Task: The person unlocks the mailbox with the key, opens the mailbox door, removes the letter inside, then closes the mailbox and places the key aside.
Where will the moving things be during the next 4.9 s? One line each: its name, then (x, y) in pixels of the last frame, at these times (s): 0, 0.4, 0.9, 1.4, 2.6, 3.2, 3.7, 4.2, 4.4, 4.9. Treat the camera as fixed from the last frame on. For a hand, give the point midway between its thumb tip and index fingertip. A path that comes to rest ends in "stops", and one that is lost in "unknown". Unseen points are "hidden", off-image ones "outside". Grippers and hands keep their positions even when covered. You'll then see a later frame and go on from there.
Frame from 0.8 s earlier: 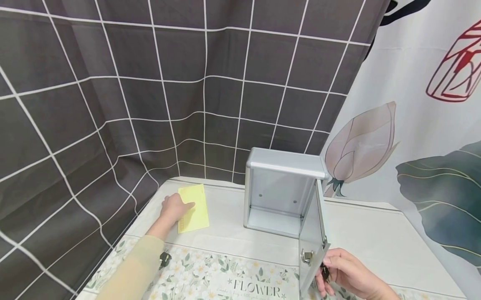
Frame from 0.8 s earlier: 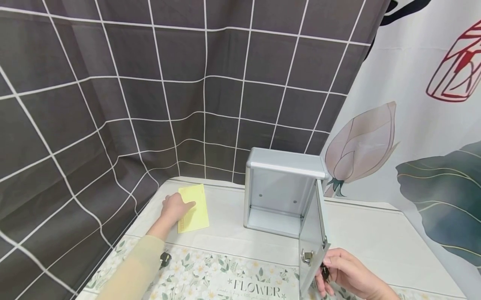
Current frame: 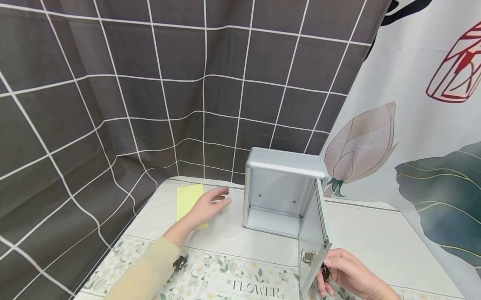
silver mailbox door with red characters: (313, 238) (313, 238) (313, 238) (313, 237) (293, 227) (286, 220) (283, 216) (281, 211) (280, 210) (280, 205)
bunch of black-headed keys: (325, 270) (325, 270) (325, 270) (324, 270) (288, 255) (274, 243) (266, 234) (262, 227) (261, 223) (259, 219)
left hand: (232, 194) (243, 192) (248, 194) stops
right hand: (326, 273) (327, 273) (326, 273) (326, 273) (288, 257) (271, 244) (263, 233) (258, 224) (257, 221) (256, 215)

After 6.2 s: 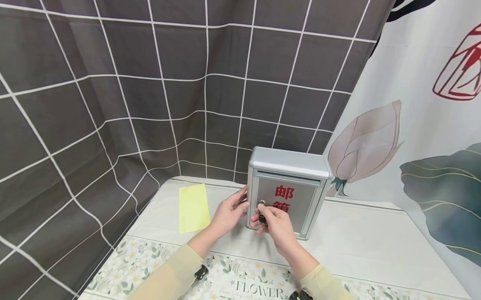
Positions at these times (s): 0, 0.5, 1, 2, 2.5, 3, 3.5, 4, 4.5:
bunch of black-headed keys: (262, 213) (262, 213) (263, 210) (265, 207) (265, 207) (264, 207) (263, 212) (265, 216) (267, 226)
right hand: (259, 211) (258, 210) (258, 211) (262, 213) (263, 213) (263, 213) (262, 217) (262, 220) (265, 227)

